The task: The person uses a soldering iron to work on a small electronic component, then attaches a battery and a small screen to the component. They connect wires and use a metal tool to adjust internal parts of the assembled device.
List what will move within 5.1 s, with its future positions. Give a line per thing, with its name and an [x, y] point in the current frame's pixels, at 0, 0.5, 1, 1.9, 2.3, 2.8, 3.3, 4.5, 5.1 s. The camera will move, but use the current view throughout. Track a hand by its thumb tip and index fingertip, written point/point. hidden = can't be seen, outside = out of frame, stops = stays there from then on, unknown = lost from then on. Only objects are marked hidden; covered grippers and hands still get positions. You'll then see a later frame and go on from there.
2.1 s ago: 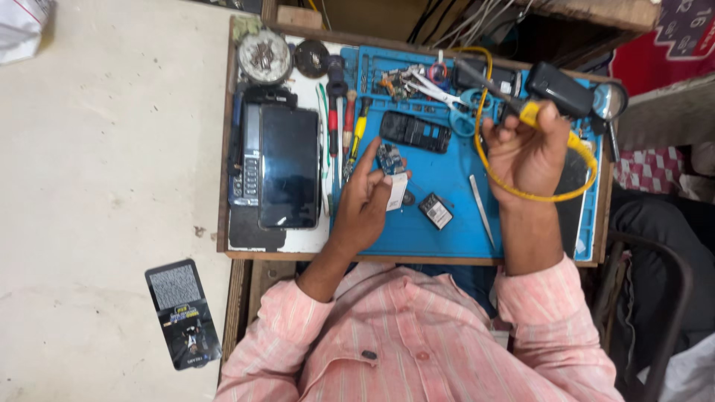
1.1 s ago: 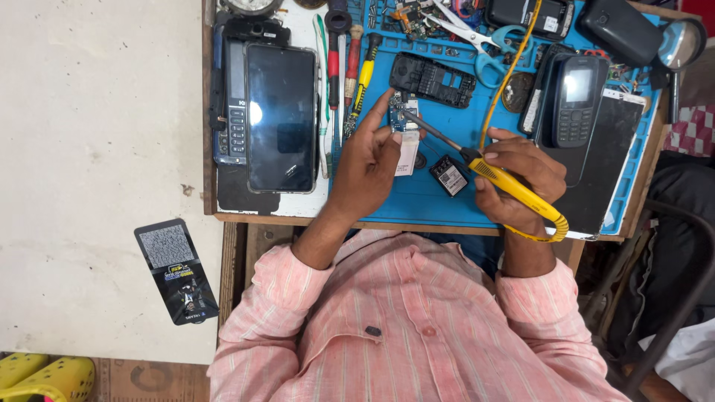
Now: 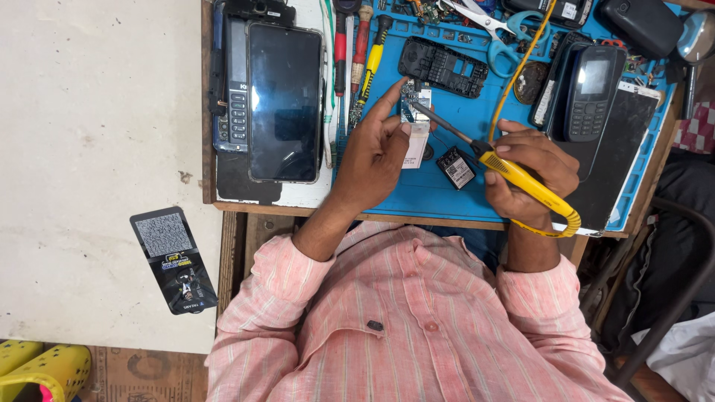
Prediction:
yellow soldering iron: [503, 168] [502, 165] [500, 164] [500, 166] [499, 167] [521, 165] [615, 133] [502, 175] [500, 171]
phone circuit board with white-backed screen: [416, 124] [417, 124] [417, 125] [418, 125] [417, 126] [417, 129] [411, 148] [384, 98] [396, 90]
left hand: [409, 128]/[403, 78] [410, 127]/[408, 78] [410, 126]/[408, 78] [410, 128]/[409, 80] [408, 130]/[409, 83] [405, 130]/[411, 79] [404, 137]/[408, 119] [390, 122]/[362, 59] [389, 119]/[391, 73]
right hand: [486, 171]/[500, 148] [484, 168]/[499, 145] [484, 167]/[498, 144] [482, 170]/[498, 147] [482, 169]/[496, 148] [509, 171]/[525, 145] [644, 145]/[623, 129] [498, 181]/[507, 159] [494, 174]/[503, 157]

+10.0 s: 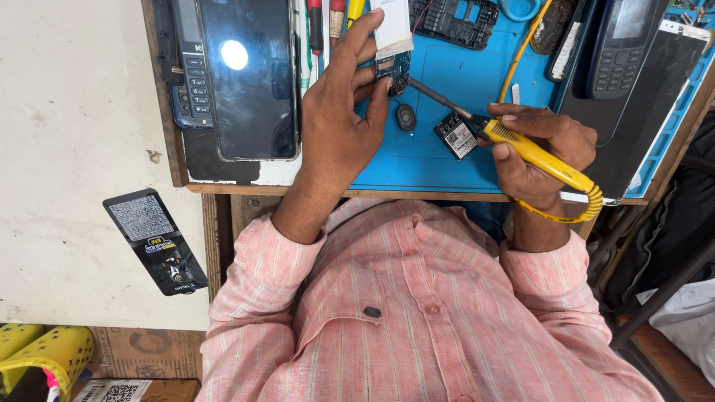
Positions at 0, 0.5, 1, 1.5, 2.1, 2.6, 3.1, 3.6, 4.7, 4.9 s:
yellow soldering iron: [507, 137] [508, 138] [508, 139] [509, 140] [513, 139] [627, 91] [633, 86] [615, 105] [518, 132] [517, 132]
left hand: [384, 77]/[372, 17] [386, 75]/[371, 17] [385, 76]/[372, 18] [385, 77]/[370, 23] [384, 77]/[370, 16] [392, 82]/outside [392, 87]/outside [390, 81]/outside [397, 77]/[395, 21] [398, 79]/[393, 22]
right hand: [500, 143]/[511, 122] [502, 144]/[513, 122] [502, 144]/[513, 122] [499, 144]/[514, 123] [508, 148]/[521, 123] [670, 98]/[634, 95] [668, 84]/[635, 87] [659, 106]/[627, 96] [516, 138]/[521, 115] [517, 137]/[522, 114]

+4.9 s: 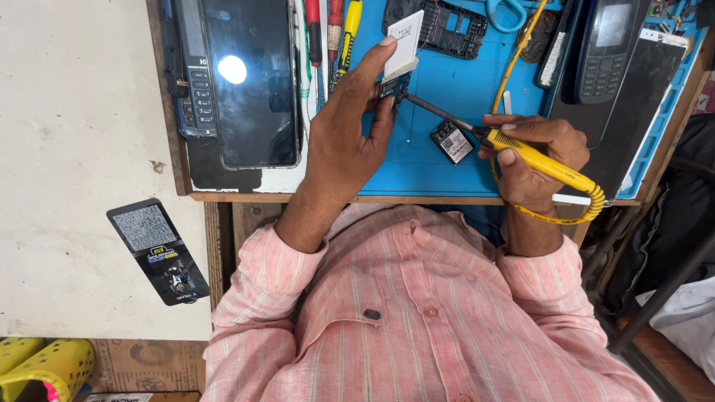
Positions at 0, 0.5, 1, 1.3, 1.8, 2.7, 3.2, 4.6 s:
yellow soldering iron: [508, 145] [510, 145] [513, 143] [510, 143] [516, 142] [517, 143] [507, 145] [503, 127]
phone circuit board with white-backed screen: [399, 63] [401, 63] [400, 64] [400, 64] [401, 63] [402, 64] hidden [422, 94]
right hand: [507, 150]/[512, 128] [510, 149]/[513, 127] [511, 149]/[518, 124] [507, 149]/[513, 126] [520, 152]/[526, 125] [521, 154]/[527, 126] [506, 156]/[512, 129] [441, 144]/[488, 143]

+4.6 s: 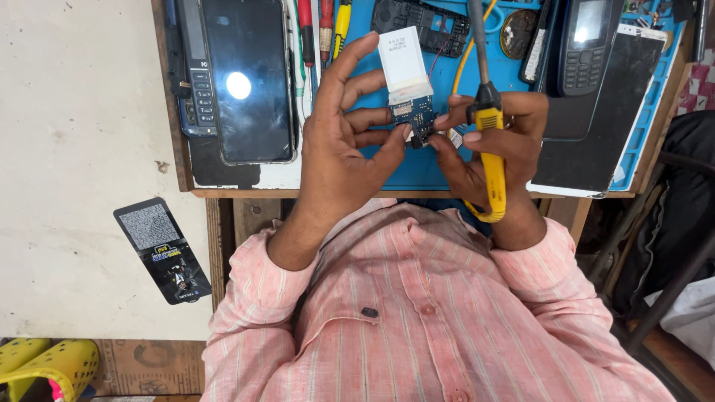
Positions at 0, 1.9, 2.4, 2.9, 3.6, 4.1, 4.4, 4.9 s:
phone circuit board with white-backed screen: [409, 88] [368, 94] [385, 85] [389, 57] [417, 87] [413, 100] [415, 105] [415, 109]
black phone battery with white label: [452, 138] [452, 138] [452, 138] [452, 138] [468, 146] [511, 116] [450, 115] [419, 103]
left hand: [404, 132]/[361, 43] [377, 133]/[358, 58] [387, 123]/[363, 39] [392, 94]/[344, 20] [402, 123]/[374, 51] [399, 130]/[367, 56] [398, 128]/[367, 54] [406, 127]/[365, 51]

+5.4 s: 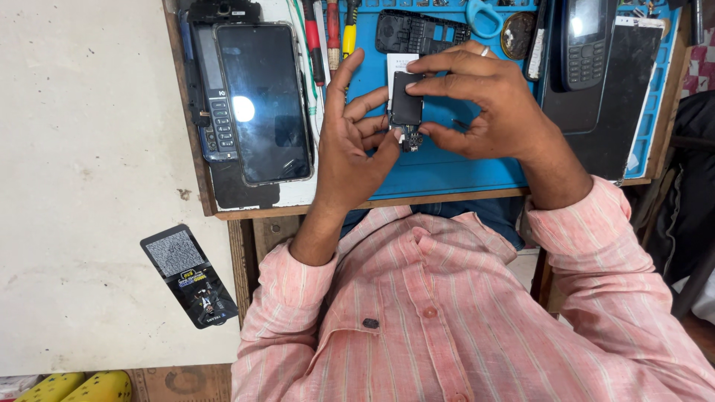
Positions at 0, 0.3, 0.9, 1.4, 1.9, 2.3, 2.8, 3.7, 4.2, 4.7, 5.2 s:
phone circuit board with white-backed screen: [404, 104] [405, 104] [404, 104] [404, 104] [405, 105] [408, 103] [414, 112] [438, 122] [442, 114] stops
black phone battery with white label: [407, 98] [410, 101] [410, 105] [411, 105] [413, 107] [417, 101] [428, 108] hidden hidden hidden hidden
left hand: [398, 131]/[352, 54] [399, 132]/[352, 54] [393, 135]/[352, 54] [394, 132]/[353, 55] [397, 135]/[357, 53] [393, 139]/[367, 58] [406, 147]/[396, 84] [426, 127]/[434, 100] [437, 110]/[439, 95] stops
right hand: [426, 129]/[413, 91] [425, 128]/[419, 97] [424, 131]/[420, 102] [424, 140]/[421, 104] [420, 137]/[424, 112] [419, 134]/[427, 111] [428, 144]/[438, 117] [490, 125]/[462, 118] [494, 115]/[448, 104] stops

